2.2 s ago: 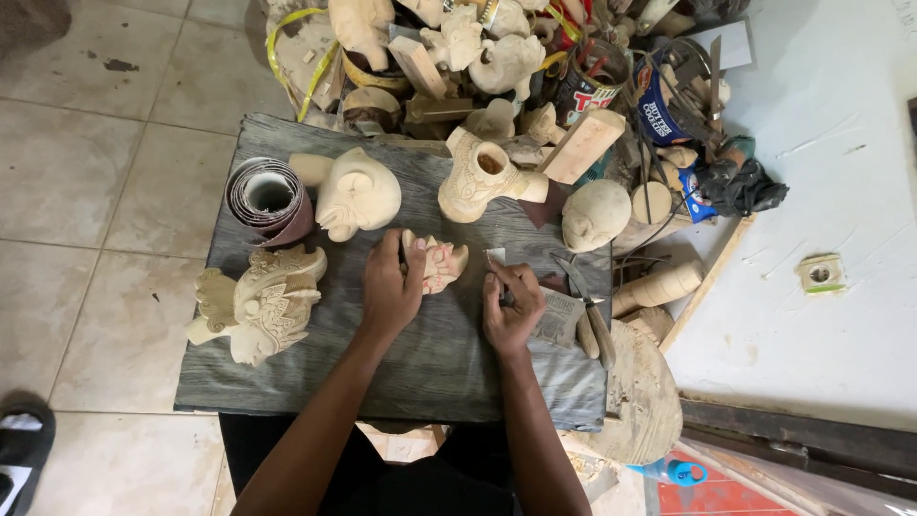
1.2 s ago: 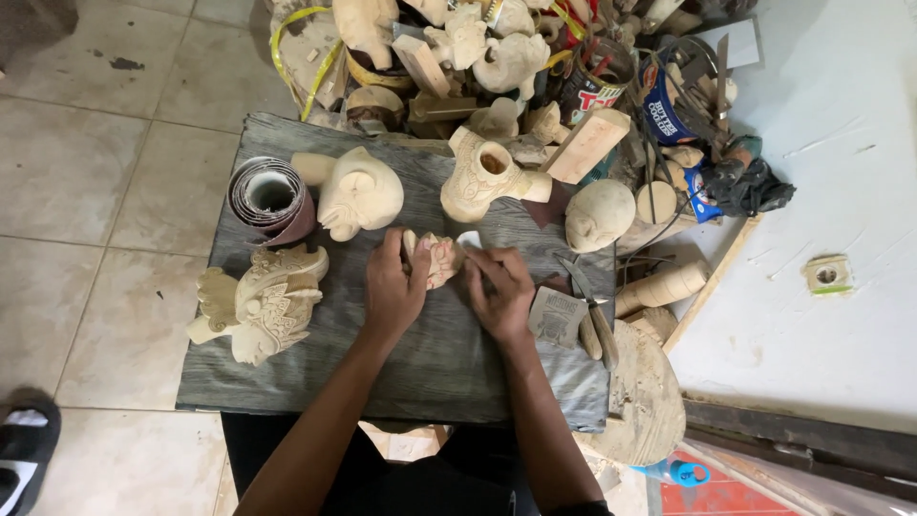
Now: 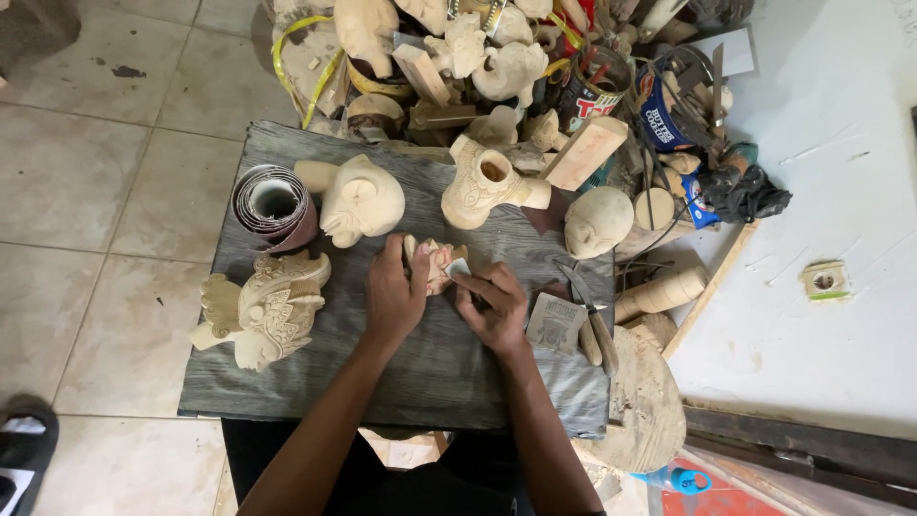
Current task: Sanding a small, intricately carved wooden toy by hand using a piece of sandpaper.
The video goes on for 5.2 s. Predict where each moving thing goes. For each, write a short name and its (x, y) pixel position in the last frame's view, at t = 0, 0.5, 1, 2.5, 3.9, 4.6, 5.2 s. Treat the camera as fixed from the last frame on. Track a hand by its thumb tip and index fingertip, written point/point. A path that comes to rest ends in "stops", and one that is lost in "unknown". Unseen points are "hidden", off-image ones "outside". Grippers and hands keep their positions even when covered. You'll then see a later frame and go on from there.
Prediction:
right hand: (463, 281)/(453, 274) (484, 270)/(462, 270) (460, 269)/(445, 270) (473, 273)/(449, 274) (489, 264)/(459, 265) stops

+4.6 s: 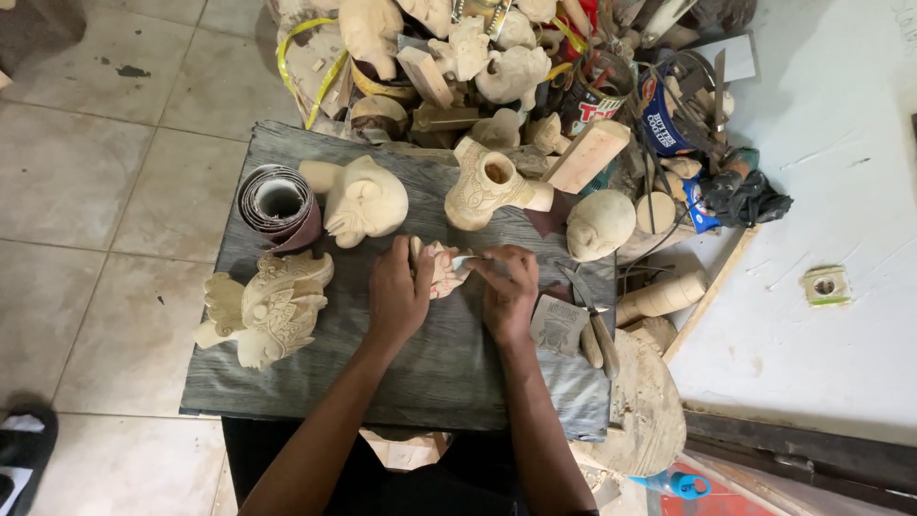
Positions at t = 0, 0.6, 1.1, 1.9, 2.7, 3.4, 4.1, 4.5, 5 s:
small folded piece of sandpaper: (463, 264) (463, 258) (466, 261) (464, 258) (472, 257) (485, 249) (471, 250) (478, 247) (479, 246)
right hand: (490, 261)/(467, 264) (490, 260)/(466, 263) (495, 262)/(471, 263) (494, 260)/(469, 259) (500, 261)/(475, 259) (508, 257)/(489, 255) (504, 257)/(476, 251) (512, 255)/(485, 247) (510, 255)/(483, 247)

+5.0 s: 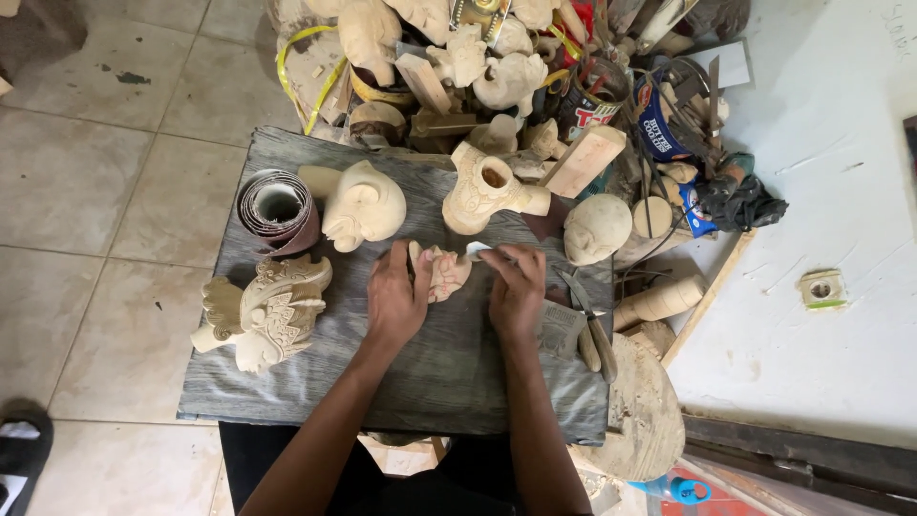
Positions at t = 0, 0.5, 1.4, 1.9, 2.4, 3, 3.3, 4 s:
small folded piece of sandpaper: (477, 251) (451, 269) (465, 262) (479, 253) (466, 262) (461, 269) (473, 259) (456, 271)
right hand: (508, 260)/(481, 252) (483, 266)/(456, 266) (494, 266)/(470, 264) (501, 265)/(483, 260) (495, 268)/(468, 264) (491, 268)/(465, 265) (501, 265)/(478, 264) (484, 267)/(463, 265)

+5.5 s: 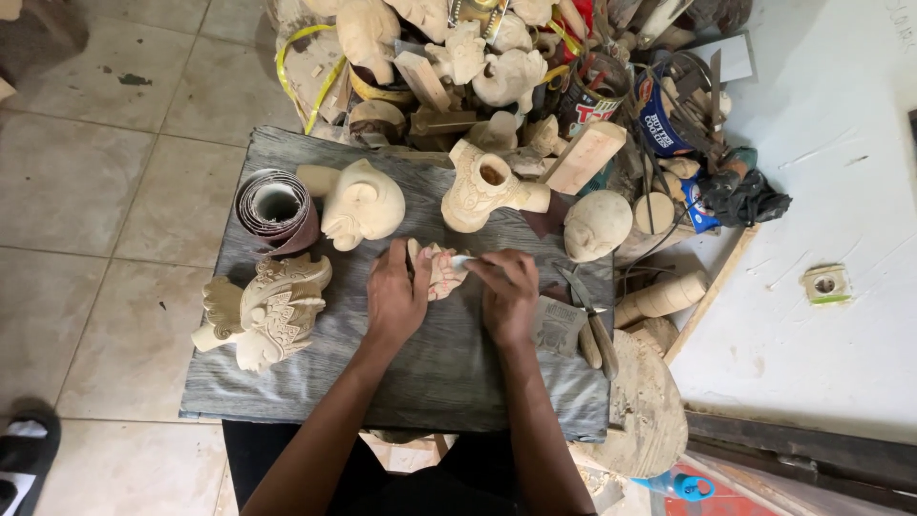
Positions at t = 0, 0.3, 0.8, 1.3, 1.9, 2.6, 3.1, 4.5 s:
small folded piece of sandpaper: (461, 262) (444, 273) (443, 275) (463, 260) (473, 256) stops
right hand: (491, 264)/(468, 262) (472, 269)/(455, 270) (470, 269)/(451, 273) (496, 263)/(468, 259) (497, 264)/(478, 260) (494, 260)/(472, 259) (500, 264)/(482, 260) (495, 272)/(474, 268)

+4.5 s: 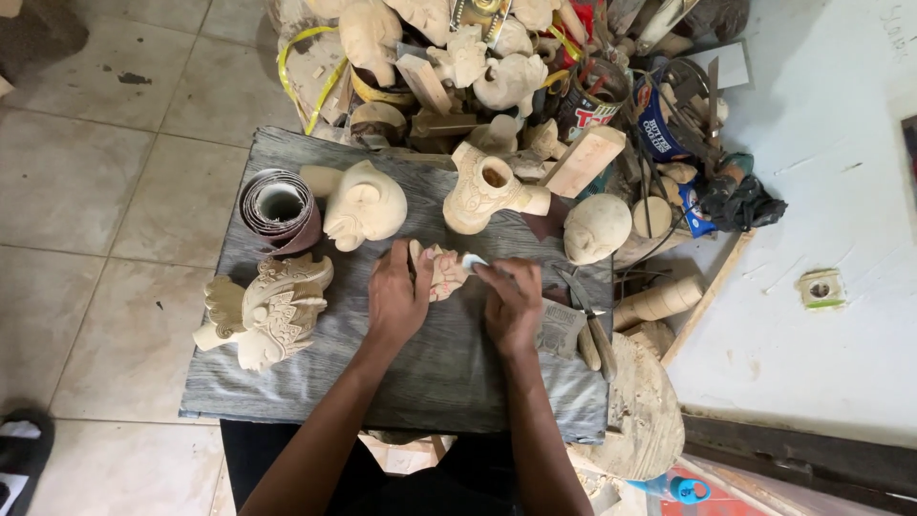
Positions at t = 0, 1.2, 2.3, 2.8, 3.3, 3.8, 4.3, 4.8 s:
small folded piece of sandpaper: (473, 262) (477, 271) (467, 281) (478, 280) (486, 260) (471, 253) (451, 261) (459, 259)
right hand: (496, 274)/(476, 269) (484, 287)/(475, 278) (476, 290)/(467, 287) (487, 290)/(479, 287) (496, 275)/(486, 266) (483, 268)/(470, 258) (462, 277)/(452, 266) (481, 271)/(463, 264)

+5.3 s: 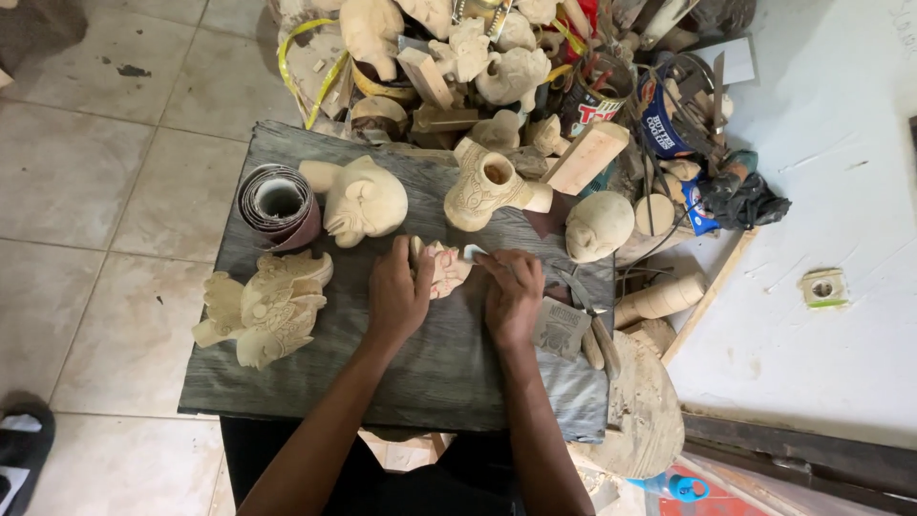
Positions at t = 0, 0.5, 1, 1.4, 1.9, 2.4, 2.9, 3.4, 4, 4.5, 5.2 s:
small folded piece of sandpaper: (473, 252) (481, 251) (477, 252) (478, 252) (468, 254) (445, 268) (456, 265) (475, 250) (467, 261) (443, 274) (477, 251)
right hand: (495, 264)/(476, 260) (502, 260)/(484, 256) (499, 262)/(480, 258) (507, 261)/(483, 255) (500, 263)/(473, 256) (476, 268)/(455, 267) (483, 261)/(461, 262) (503, 255)/(482, 253) (490, 261)/(469, 262) (467, 270)/(449, 272) (500, 259)/(483, 254)

